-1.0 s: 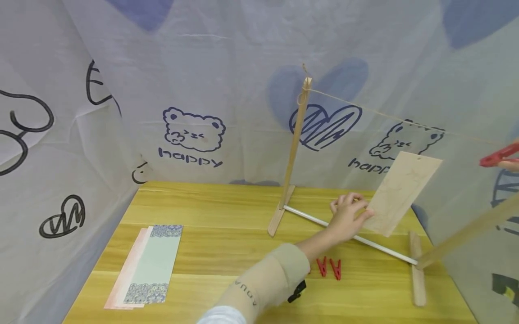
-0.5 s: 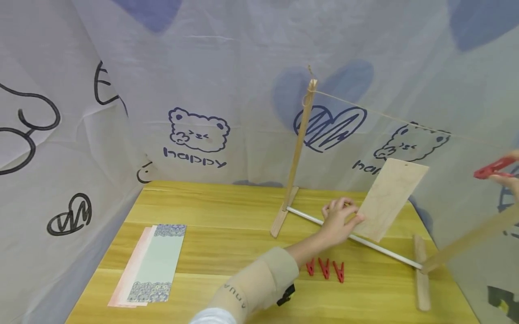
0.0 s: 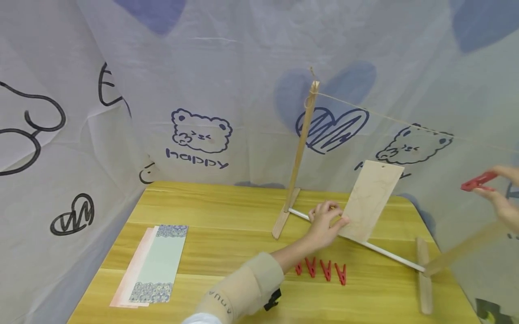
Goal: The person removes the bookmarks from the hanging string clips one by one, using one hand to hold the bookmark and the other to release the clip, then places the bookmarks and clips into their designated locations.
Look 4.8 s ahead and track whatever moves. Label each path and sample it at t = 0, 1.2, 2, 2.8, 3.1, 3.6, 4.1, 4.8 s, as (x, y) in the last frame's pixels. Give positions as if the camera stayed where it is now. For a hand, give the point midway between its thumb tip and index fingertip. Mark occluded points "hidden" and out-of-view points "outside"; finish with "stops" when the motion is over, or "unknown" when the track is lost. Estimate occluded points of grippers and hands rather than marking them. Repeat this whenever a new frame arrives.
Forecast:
beige paper bookmark: (371, 201) (312, 201) (281, 208) (249, 216) (236, 221) (217, 229) (203, 239) (186, 251)
red plastic clothespin: (479, 182) (430, 210) (403, 226) (386, 243) (381, 251) (376, 261) (371, 271) (366, 280)
left hand: (341, 216) (297, 218) (270, 225) (241, 233) (229, 236) (209, 243) (191, 250) (174, 259)
right hand: (475, 177) (423, 207) (394, 222) (376, 236) (370, 245) (365, 254) (359, 263) (355, 271)

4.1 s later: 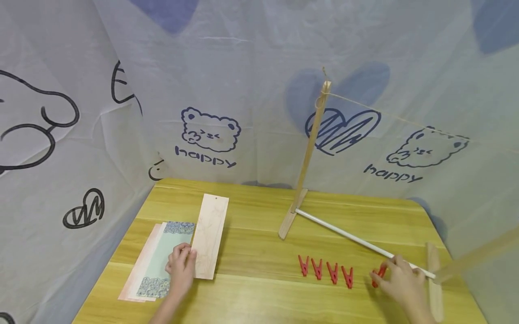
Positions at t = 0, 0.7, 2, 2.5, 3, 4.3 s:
beige paper bookmark: (209, 237) (193, 248) (176, 258) (178, 259) (179, 258) hidden
red plastic clothespin: (379, 275) (373, 284) (368, 280) hidden hidden hidden
left hand: (198, 247) (181, 256) (166, 265) stops
right hand: (367, 267) (362, 274) (357, 271) stops

